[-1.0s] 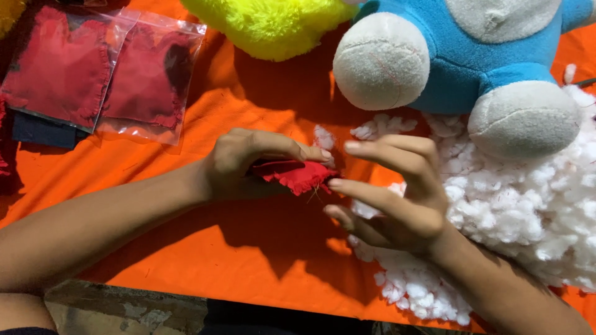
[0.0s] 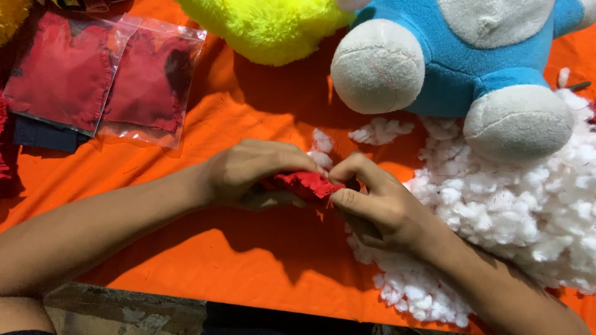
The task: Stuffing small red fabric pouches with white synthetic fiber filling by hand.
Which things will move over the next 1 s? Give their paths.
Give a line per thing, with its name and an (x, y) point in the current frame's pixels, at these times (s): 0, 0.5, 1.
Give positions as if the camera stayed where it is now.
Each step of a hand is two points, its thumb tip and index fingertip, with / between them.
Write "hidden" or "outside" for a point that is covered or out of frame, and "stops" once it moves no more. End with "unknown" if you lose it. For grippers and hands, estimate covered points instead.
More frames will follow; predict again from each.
left hand: (306, 200)/(319, 169) (306, 188)/(323, 170) (305, 191)/(313, 161)
right hand: (342, 186)/(328, 201) (330, 184)/(332, 200) (314, 213)/(316, 193)

